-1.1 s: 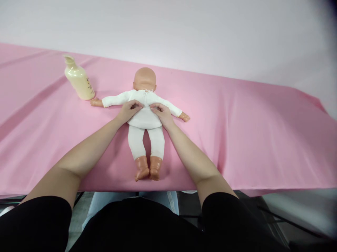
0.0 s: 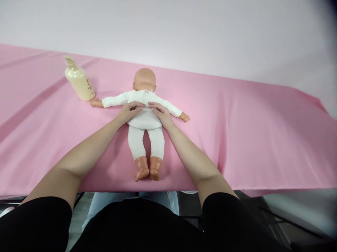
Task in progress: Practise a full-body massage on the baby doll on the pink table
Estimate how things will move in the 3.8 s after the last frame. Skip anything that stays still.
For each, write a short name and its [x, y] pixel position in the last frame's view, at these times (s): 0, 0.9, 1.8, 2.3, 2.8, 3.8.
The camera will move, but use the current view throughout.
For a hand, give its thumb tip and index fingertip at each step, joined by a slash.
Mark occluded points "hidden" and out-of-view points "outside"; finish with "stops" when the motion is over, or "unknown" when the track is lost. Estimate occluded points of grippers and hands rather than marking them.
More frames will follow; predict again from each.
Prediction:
left hand: [143, 109]/[144, 108] [143, 108]/[143, 111] [142, 110]/[145, 107] [144, 109]/[145, 101] [143, 109]/[142, 99] [129, 106]/[129, 111]
right hand: [152, 109]/[149, 107] [149, 111]/[148, 108] [151, 107]/[148, 106] [151, 107]/[150, 99] [152, 106]/[154, 99] [160, 108]/[160, 112]

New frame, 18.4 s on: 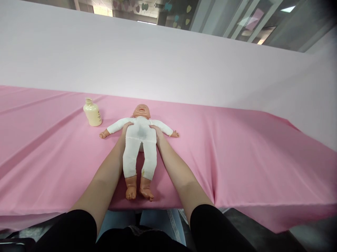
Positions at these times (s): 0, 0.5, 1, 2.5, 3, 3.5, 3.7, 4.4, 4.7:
baby doll with white cloth body: [141, 134] [142, 135] [143, 136] [145, 139] stops

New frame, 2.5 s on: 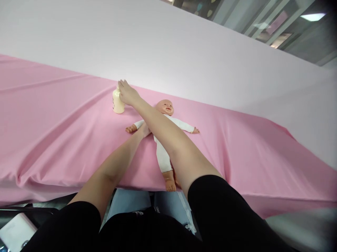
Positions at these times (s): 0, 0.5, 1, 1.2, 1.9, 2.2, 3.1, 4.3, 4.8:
right hand: [119, 91]/[118, 80] [124, 115]/[128, 103] [142, 136]/[138, 122] [160, 126]/[159, 116] [166, 134]/[160, 127] [173, 131]/[165, 133] [171, 105]/[170, 103] [170, 105]/[170, 101] [171, 106]/[168, 100]

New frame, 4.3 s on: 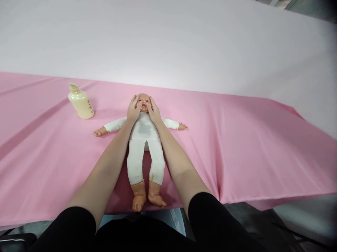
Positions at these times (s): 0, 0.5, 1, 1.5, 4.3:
left hand: [142, 101]/[140, 95] [141, 101]/[141, 97] [139, 100]/[137, 94] [140, 100]/[140, 96] [135, 99]/[136, 97]

